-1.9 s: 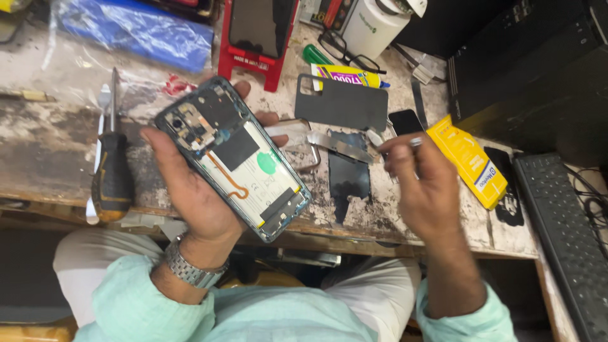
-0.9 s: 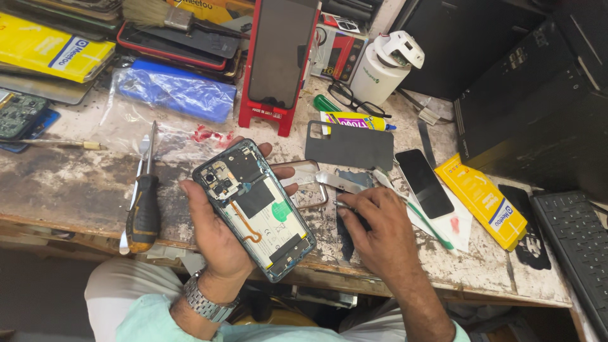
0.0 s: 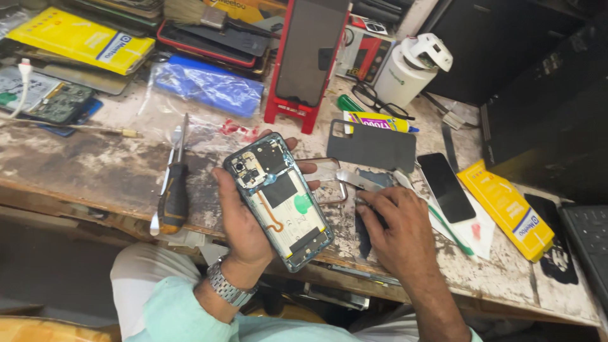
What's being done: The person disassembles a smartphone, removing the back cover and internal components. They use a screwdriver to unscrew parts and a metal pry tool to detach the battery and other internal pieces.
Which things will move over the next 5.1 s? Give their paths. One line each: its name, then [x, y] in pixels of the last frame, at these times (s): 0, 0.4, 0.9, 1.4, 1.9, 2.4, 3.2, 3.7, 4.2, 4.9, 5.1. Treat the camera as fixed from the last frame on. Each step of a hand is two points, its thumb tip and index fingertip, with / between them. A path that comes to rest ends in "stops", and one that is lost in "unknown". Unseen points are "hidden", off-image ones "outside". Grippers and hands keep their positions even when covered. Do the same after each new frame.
smartphone with back cover removed: [278, 201] [293, 201] [304, 209] [317, 199] [325, 189] [313, 181] [274, 181] [258, 185] [260, 188] [272, 178] [282, 176]
small silver precision screwdriver: [365, 201] [367, 179] [314, 170] [340, 171] [347, 167] [332, 165] [353, 145] [322, 171] [355, 166] [385, 193] [396, 202]
left hand: [212, 169]/[273, 134] [237, 167]/[289, 130] [268, 171]/[304, 131] [293, 178]/[313, 124] [310, 185]/[318, 122] [291, 180]/[306, 119] [220, 174]/[254, 125] [191, 183]/[231, 131] [188, 180]/[232, 121] [206, 139]/[261, 117] [227, 130]/[266, 118]
right hand: [363, 212]/[362, 198] [338, 178]/[355, 153] [299, 174]/[308, 137] [318, 170]/[336, 138] [333, 169]/[347, 135] [318, 168]/[332, 143] [337, 149]/[348, 133] [315, 177]/[322, 159] [346, 179]/[353, 163] [366, 208]/[374, 192] [319, 255]/[332, 212]

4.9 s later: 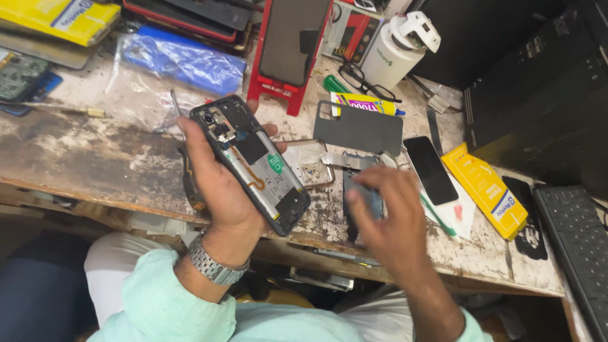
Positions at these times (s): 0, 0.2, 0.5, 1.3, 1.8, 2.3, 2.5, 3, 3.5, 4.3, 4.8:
smartphone with back cover removed: [251, 165] [261, 163] [268, 165] [290, 150] [285, 127] [338, 137] [367, 174] [339, 150] [317, 148] [304, 148] [268, 128]
left hand: [176, 124]/[237, 101] [199, 114]/[243, 102] [204, 115]/[244, 95] [277, 130]/[252, 84] [296, 143]/[255, 86] [351, 179]/[314, 71] [346, 209]/[365, 116] [297, 130]/[312, 121] [296, 121]/[291, 96] [291, 129]/[269, 102] [246, 111]/[245, 109]
right hand: [349, 195]/[356, 179] [301, 244]/[314, 200] [300, 232]/[304, 198] [311, 225]/[322, 202] [335, 209]/[326, 181] [374, 188]/[384, 143] [391, 182]/[396, 163] [377, 181]/[393, 162] [391, 184]/[392, 159] [381, 178]/[387, 162] [399, 183]/[398, 172]

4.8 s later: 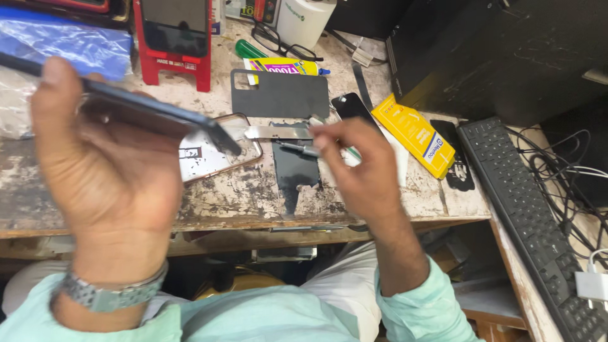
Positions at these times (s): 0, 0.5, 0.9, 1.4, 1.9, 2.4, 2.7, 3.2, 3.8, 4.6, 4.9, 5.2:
smartphone with back cover removed: [119, 103] [122, 184] [136, 160] [133, 143] [138, 129] [134, 130] [133, 131] [136, 132] [135, 127] [121, 126] [125, 161] [115, 179]
flat metal pry tool: [280, 133] [280, 133] [280, 133] [280, 123] [304, 162] [298, 165] [261, 162] [257, 162] [251, 148] [322, 137] [328, 130] [323, 137]
left hand: [54, 82]/[80, 82] [79, 162]/[86, 151] [60, 138]/[99, 126] [96, 120]/[106, 87] [129, 118]/[89, 80] [140, 124]/[78, 92] [152, 126]/[56, 90] [167, 129]/[61, 93] [176, 125]/[68, 95] [146, 127]/[53, 91] [97, 160]/[95, 81] [47, 172]/[119, 84]
right hand: [316, 140]/[314, 128] [326, 183]/[328, 175] [341, 150]/[340, 140] [266, 126]/[270, 118] [283, 166]/[283, 155] [274, 170]/[276, 159] [267, 169]/[274, 166] [263, 169]/[266, 168] [256, 152]/[264, 156] [308, 138]/[308, 130] [322, 132]/[328, 126] [319, 138]/[324, 134]

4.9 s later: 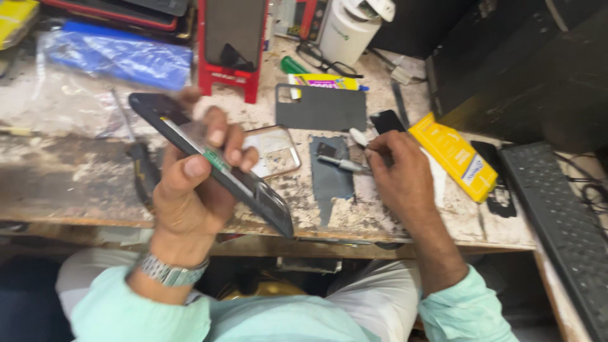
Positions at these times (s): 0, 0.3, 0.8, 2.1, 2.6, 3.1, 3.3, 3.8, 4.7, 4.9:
smartphone with back cover removed: [213, 164] [208, 179] [200, 176] [206, 171] [205, 175] [212, 178] [233, 145] [230, 130] [257, 141] [266, 138]
flat metal pry tool: [376, 152] [370, 158] [385, 175] stops
left hand: [198, 162]/[197, 98] [167, 168]/[219, 102] [133, 160]/[223, 97] [148, 170]/[221, 112] [150, 169]/[220, 130] [165, 177]/[235, 113] [220, 127]/[232, 79] [260, 126]/[201, 81] [299, 154]/[238, 85] [304, 159]/[249, 79]
right hand: [370, 154]/[376, 148] [366, 159]/[372, 155] [348, 190]/[358, 176] [231, 278]/[257, 282] [244, 263]/[255, 260] [237, 273]/[245, 266] [282, 231]/[291, 215] [308, 196]/[315, 176] [311, 165]/[317, 122] [312, 142]/[316, 96]

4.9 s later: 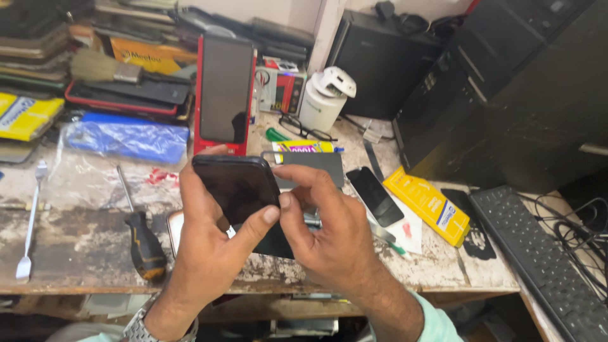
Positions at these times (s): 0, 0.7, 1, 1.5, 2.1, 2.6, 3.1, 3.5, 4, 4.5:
smartphone with back cover removed: [243, 198] [248, 197] [255, 200] [256, 200] [272, 199] [288, 175] [263, 197] [221, 168] [221, 171] [215, 173]
left hand: [277, 213]/[228, 151] [286, 224]/[224, 157] [287, 224]/[229, 158] [284, 223]/[232, 162] [273, 228]/[256, 166] [271, 214]/[253, 154] [239, 219]/[256, 157] [228, 183]/[204, 141] [233, 175]/[208, 150] [245, 190]/[201, 145]
right hand: [282, 198]/[281, 162] [296, 184]/[316, 174] [307, 191]/[319, 170] [307, 196]/[315, 176] [307, 210]/[283, 181] [325, 159]/[312, 138] [285, 182]/[271, 167] [296, 199]/[295, 185] [292, 204]/[303, 191] [278, 213]/[271, 187]

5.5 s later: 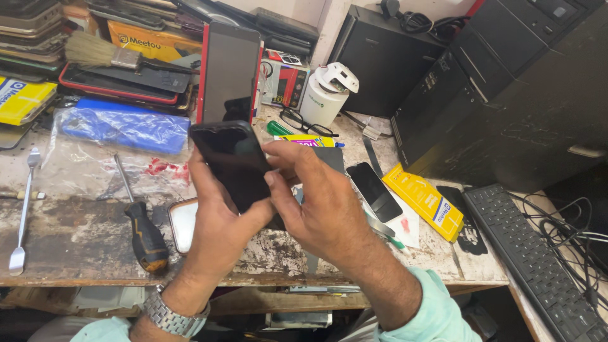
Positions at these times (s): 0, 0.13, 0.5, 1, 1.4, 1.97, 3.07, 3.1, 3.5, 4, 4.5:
smartphone with back cover removed: [237, 171] [238, 169] [235, 171] [233, 169] [231, 167] [233, 170] [253, 185] [254, 186] [259, 184] stops
left hand: [269, 198]/[222, 138] [273, 197]/[224, 139] [273, 195]/[224, 139] [276, 194]/[215, 139] [281, 192]/[203, 134] [288, 201]/[208, 132] [264, 207]/[222, 144] [263, 207]/[224, 145] [265, 207]/[234, 146] [263, 207]/[236, 144] [259, 211]/[243, 149]
right hand: [270, 179]/[269, 147] [270, 177]/[266, 146] [274, 179]/[268, 146] [277, 173]/[276, 147] [271, 171]/[266, 131] [269, 154]/[256, 127] [293, 183]/[276, 152] [294, 185]/[274, 154] [295, 189]/[262, 156] [287, 183]/[263, 149] [282, 182]/[248, 158]

